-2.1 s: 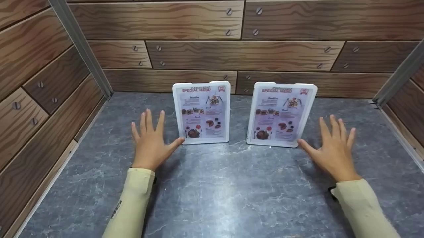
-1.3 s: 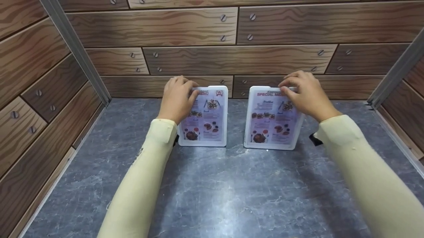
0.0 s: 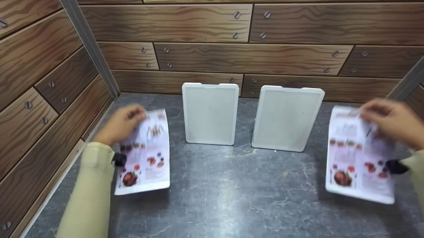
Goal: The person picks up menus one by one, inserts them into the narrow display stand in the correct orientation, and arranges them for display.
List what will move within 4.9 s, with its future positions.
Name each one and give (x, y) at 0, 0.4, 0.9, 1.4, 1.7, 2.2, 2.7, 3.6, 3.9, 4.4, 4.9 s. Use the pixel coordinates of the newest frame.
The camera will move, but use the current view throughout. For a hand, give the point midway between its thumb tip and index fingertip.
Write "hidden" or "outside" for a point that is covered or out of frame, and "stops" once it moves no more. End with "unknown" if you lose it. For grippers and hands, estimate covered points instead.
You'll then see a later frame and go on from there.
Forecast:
printed menu sheet: (144, 153) (150, 169) (157, 167) (160, 167) stops
printed menu sheet: (358, 154) (348, 174) (343, 173) stops
left hand: (155, 119) (167, 140) (176, 155) (180, 134) (180, 129) (179, 130) (183, 131) (189, 131) (196, 133) (198, 138) (198, 138)
right hand: (361, 115) (341, 140) (326, 157) (321, 136) (320, 133) (317, 135) (315, 136) (312, 136) (310, 138) stops

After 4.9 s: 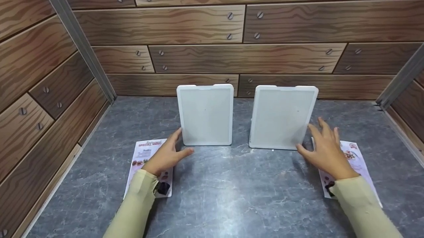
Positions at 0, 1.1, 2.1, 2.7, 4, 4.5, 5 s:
printed menu sheet: (145, 165) (150, 168) (144, 167) (143, 168) (152, 173) (151, 176) (155, 180)
left hand: (195, 140) (161, 144) (150, 148) (149, 159) (158, 162) (161, 156) (164, 162)
right hand: (306, 138) (308, 135) (241, 157) (197, 175) (190, 184) (193, 194) (193, 195)

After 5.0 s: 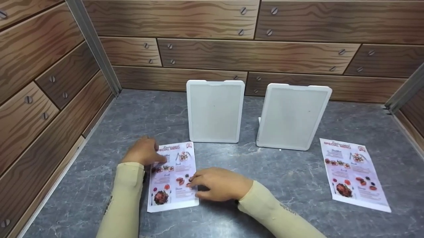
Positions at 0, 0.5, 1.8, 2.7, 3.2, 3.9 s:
printed menu sheet: (173, 176) (173, 176) (201, 182) (228, 185) stops
left hand: (170, 158) (177, 163) (202, 168) (230, 162) (226, 170) (225, 164)
right hand: (199, 192) (198, 195) (220, 192) (244, 178) (242, 184) (241, 185)

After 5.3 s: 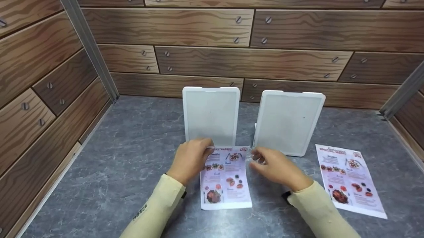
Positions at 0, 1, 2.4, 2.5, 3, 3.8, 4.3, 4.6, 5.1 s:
printed menu sheet: (225, 177) (231, 161) (238, 138) (240, 141) (238, 150) (241, 141) (241, 139) (242, 143) (247, 128)
left hand: (219, 152) (222, 138) (226, 147) (228, 148) (227, 135) (234, 145) (236, 142) (235, 142) (232, 146)
right hand: (255, 161) (253, 162) (259, 143) (262, 143) (259, 144) (264, 141) (279, 122) (265, 137) (272, 131)

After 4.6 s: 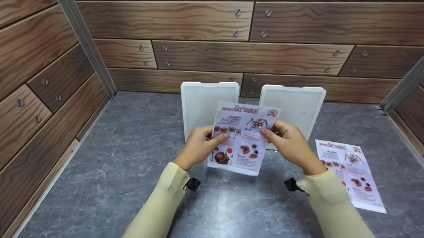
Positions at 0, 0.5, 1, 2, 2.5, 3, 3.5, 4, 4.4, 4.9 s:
printed menu sheet: (241, 138) (246, 124) (249, 122) (255, 118) (263, 112) (262, 113) (266, 111) stops
white display stand: (209, 113) (209, 113) (209, 113) (209, 113) (209, 113) (210, 113) (211, 115) (216, 121) (219, 124) (223, 126)
left hand: (235, 138) (231, 142) (228, 146) (229, 139) (194, 116) (191, 122) (195, 124) (200, 132) (202, 134) (205, 134)
right hand: (265, 132) (271, 127) (277, 124) (279, 119) (286, 115) (286, 114) (290, 113) stops

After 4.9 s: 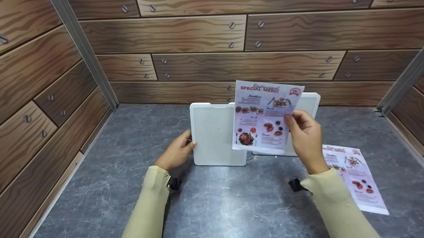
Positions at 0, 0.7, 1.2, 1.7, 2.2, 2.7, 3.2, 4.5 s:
printed menu sheet: (265, 118) (264, 119) (264, 119) (256, 122) (251, 126) (247, 127) (241, 127) (235, 105)
white display stand: (220, 134) (220, 134) (219, 134) (206, 130) stops
left hand: (205, 142) (205, 142) (204, 143) (211, 128) (229, 161) (228, 153) (222, 142) (219, 134)
right hand: (290, 118) (288, 118) (289, 119) (279, 123) (275, 126) (271, 128) (266, 132) (263, 118)

